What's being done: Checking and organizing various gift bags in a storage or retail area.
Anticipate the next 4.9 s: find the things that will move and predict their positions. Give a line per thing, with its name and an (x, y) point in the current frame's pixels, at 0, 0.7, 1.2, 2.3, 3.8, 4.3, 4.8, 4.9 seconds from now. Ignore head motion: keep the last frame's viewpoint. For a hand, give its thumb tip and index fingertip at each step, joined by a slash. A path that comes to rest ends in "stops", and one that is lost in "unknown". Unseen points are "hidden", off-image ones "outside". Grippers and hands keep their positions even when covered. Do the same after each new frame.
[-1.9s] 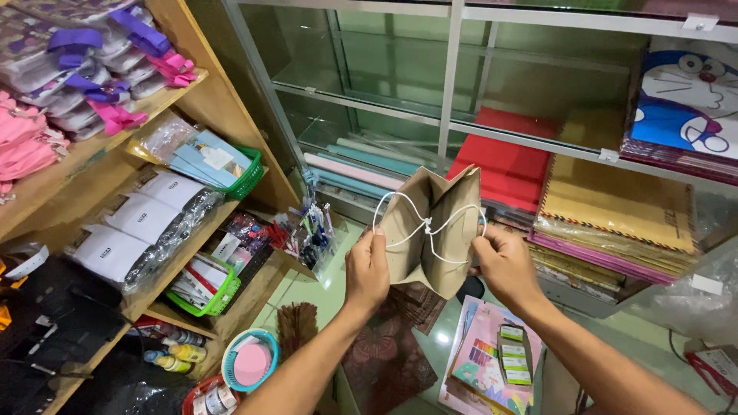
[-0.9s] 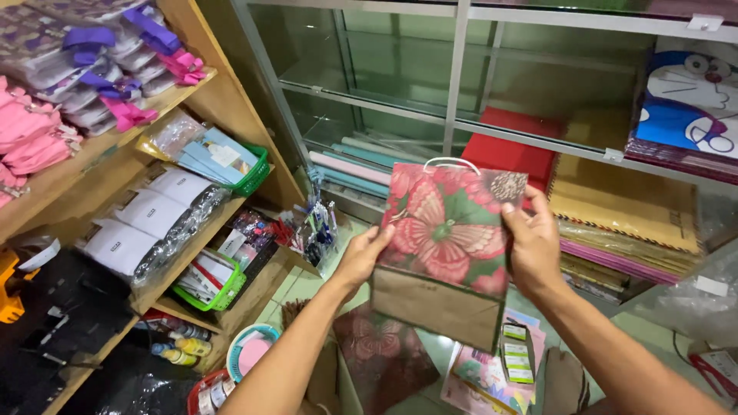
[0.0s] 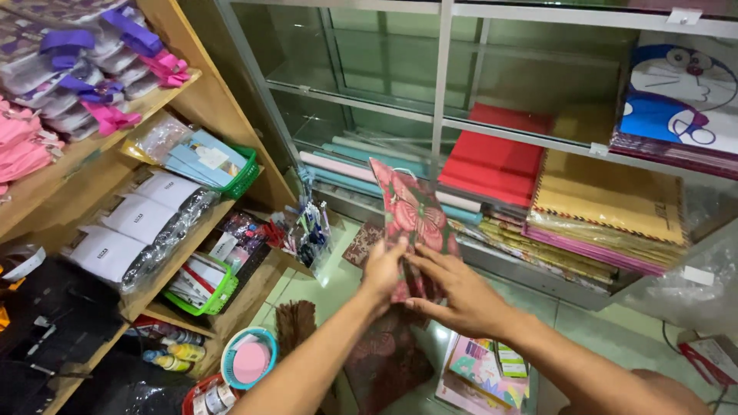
pink butterfly gift bag: (413, 231) (497, 186) (522, 119) (538, 100) (553, 102) stops
left hand: (406, 237)/(408, 240) (447, 211)/(431, 173) (472, 125)/(469, 113) (490, 135)/(499, 116) (499, 152)/(506, 118) (506, 162)/(509, 117) (413, 216)/(403, 190) (393, 258)/(379, 238)
right hand: (412, 306)/(409, 256) (551, 188)/(590, 150) (521, 178)/(537, 138) (525, 163)/(534, 129) (527, 166)/(539, 126) (526, 167)/(541, 128) (462, 239)/(449, 217) (445, 262)/(442, 249)

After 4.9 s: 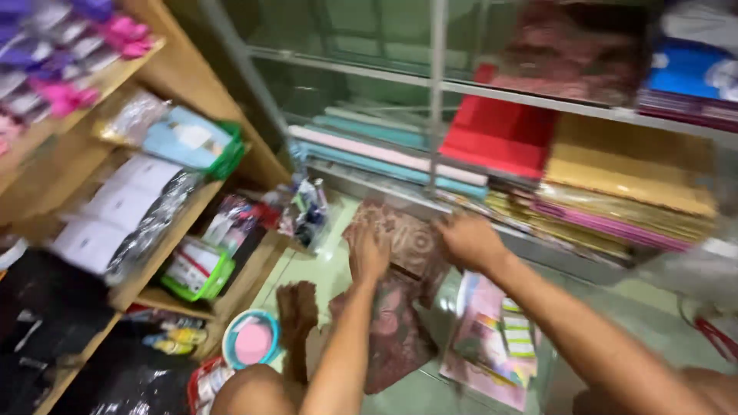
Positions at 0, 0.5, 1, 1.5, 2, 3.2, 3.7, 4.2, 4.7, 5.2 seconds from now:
pink butterfly gift bag: (390, 332) (368, 301) (365, 280) (351, 248) (412, 205) (404, 248) (415, 230) (428, 219) (397, 242) (405, 249)
left hand: (387, 237)/(372, 217) (365, 319)/(348, 310) (368, 277)/(356, 290) (343, 228)/(412, 226) (383, 215)/(408, 219) (396, 249)/(414, 225) (434, 282)/(426, 227) (386, 240)/(385, 204) (433, 272)/(409, 216) (435, 287)/(408, 213)
right hand: (443, 242)/(440, 227) (394, 312)/(407, 284) (392, 274)/(386, 270) (413, 306)/(398, 247) (431, 281)/(435, 266) (435, 260)/(422, 220) (428, 254)/(423, 217) (490, 183)/(487, 174) (427, 239)/(412, 215) (430, 247)/(418, 214)

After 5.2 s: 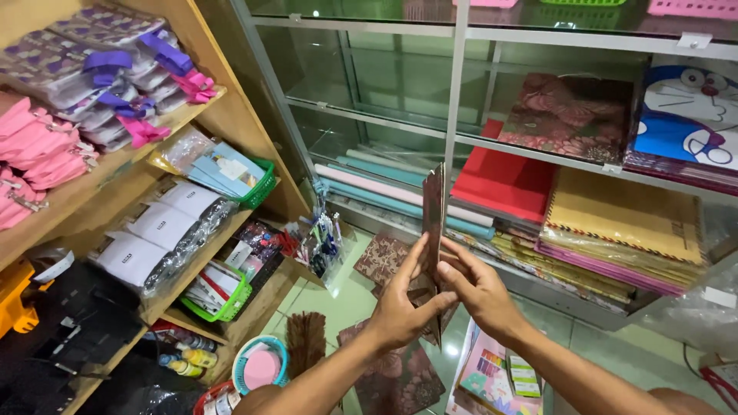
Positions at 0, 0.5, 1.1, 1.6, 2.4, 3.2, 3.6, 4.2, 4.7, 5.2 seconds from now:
pink butterfly gift bag: (434, 248) (425, 244) (432, 250) (439, 248) (477, 206) (440, 262) (444, 279) (449, 260) (436, 279) (475, 302)
left hand: (452, 296)/(429, 234) (405, 263)/(423, 248) (419, 267)/(422, 243) (405, 263)/(421, 251) (464, 306)/(460, 283) (444, 291)/(442, 241) (432, 286)/(441, 263) (402, 263)/(404, 239) (439, 275)/(444, 259) (436, 281)/(449, 266)
right hand: (447, 265)/(436, 238) (468, 242)/(443, 231) (428, 281)/(426, 243) (444, 281)/(429, 254) (513, 224)/(512, 232) (454, 262)/(444, 246) (460, 276)/(454, 244) (494, 253)/(490, 214) (449, 277)/(445, 253) (484, 252)/(493, 213)

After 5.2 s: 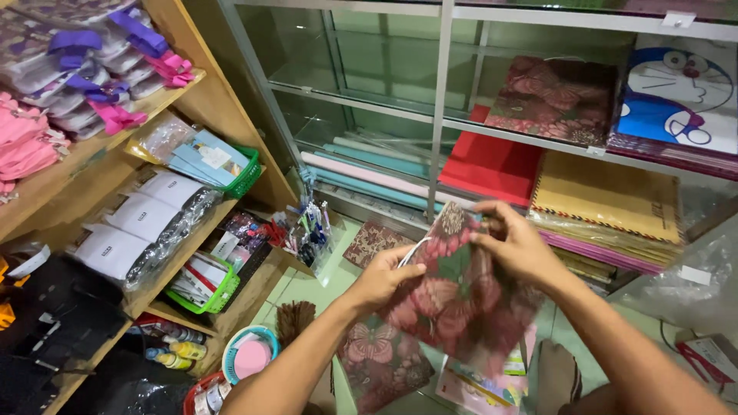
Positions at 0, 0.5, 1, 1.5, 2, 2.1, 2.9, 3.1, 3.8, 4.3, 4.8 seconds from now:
pink butterfly gift bag: (464, 288) (464, 282) (462, 279) (455, 279) (440, 265) (440, 265) (440, 261) (435, 259) (437, 263) (438, 269) (433, 276)
left hand: (424, 268)/(437, 253) (420, 260)/(430, 249) (417, 256)/(423, 265) (416, 252)/(422, 252) (422, 260)/(437, 267) (424, 261)/(437, 271) (423, 260)/(445, 262) (427, 265)/(439, 249) (433, 268)/(434, 254) (427, 264)/(436, 254) (423, 264)/(439, 282)
right hand: (472, 238)/(481, 199) (480, 231)/(478, 219) (478, 228)/(476, 218) (474, 221)/(495, 204) (433, 263)/(433, 267) (435, 259)/(435, 267) (445, 252)/(442, 267) (443, 254)/(437, 267) (443, 264)/(429, 264) (438, 262)/(436, 271) (440, 257)/(442, 277)

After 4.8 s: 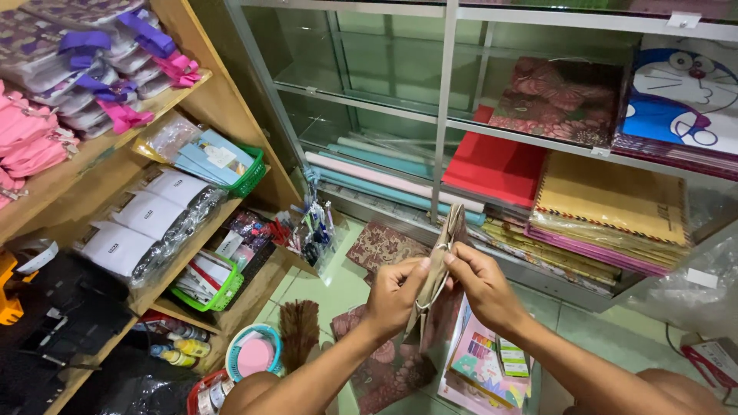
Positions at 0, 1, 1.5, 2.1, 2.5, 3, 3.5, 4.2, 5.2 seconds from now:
pink butterfly gift bag: (438, 277) (433, 242) (441, 261) (433, 265) (434, 260) (421, 267) (411, 265) (433, 270) (461, 260)
left hand: (429, 263)/(445, 282) (384, 232)/(390, 228) (406, 253)/(404, 230) (406, 259)/(410, 254) (397, 260)/(398, 226) (394, 259)/(393, 228) (392, 255)/(400, 238) (409, 267)/(418, 238) (354, 214)/(365, 201)
right hand: (446, 258)/(447, 278) (487, 225)/(472, 233) (472, 241)/(463, 257) (447, 271)/(455, 233) (462, 260)/(466, 206) (463, 261)/(453, 229) (428, 292)/(421, 251) (430, 309)/(437, 291) (503, 214)/(501, 214)

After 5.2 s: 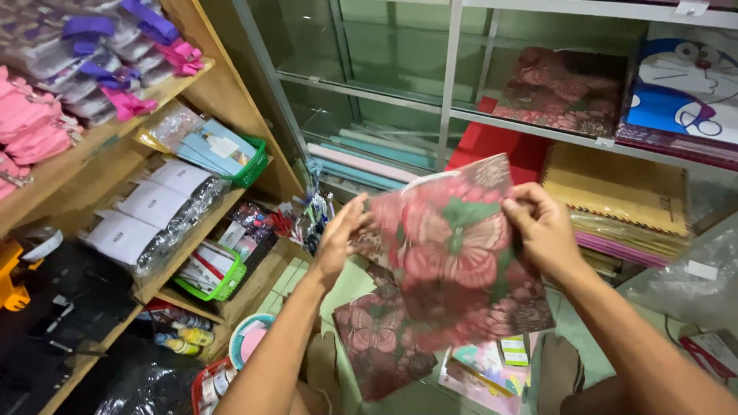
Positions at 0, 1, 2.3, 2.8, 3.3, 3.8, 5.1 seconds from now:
pink butterfly gift bag: (459, 254) (525, 137) (555, 88) (558, 87) (560, 88) (560, 88) hidden
pink butterfly gift bag: (382, 344) (382, 344) (382, 344) (382, 344) (382, 344) (382, 344) (385, 322)
left hand: (354, 207)/(364, 195) (448, 202)/(445, 174) (504, 135)/(496, 109) (503, 132)/(494, 109) (507, 139)/(495, 110) (487, 138)/(468, 105) (377, 336)/(364, 338)
right hand: (501, 208)/(499, 208) (570, 168)/(590, 140) (524, 172)/(539, 133) (517, 173)/(536, 139) (516, 175)/(536, 141) (522, 178)/(534, 141) (414, 312)/(422, 308)

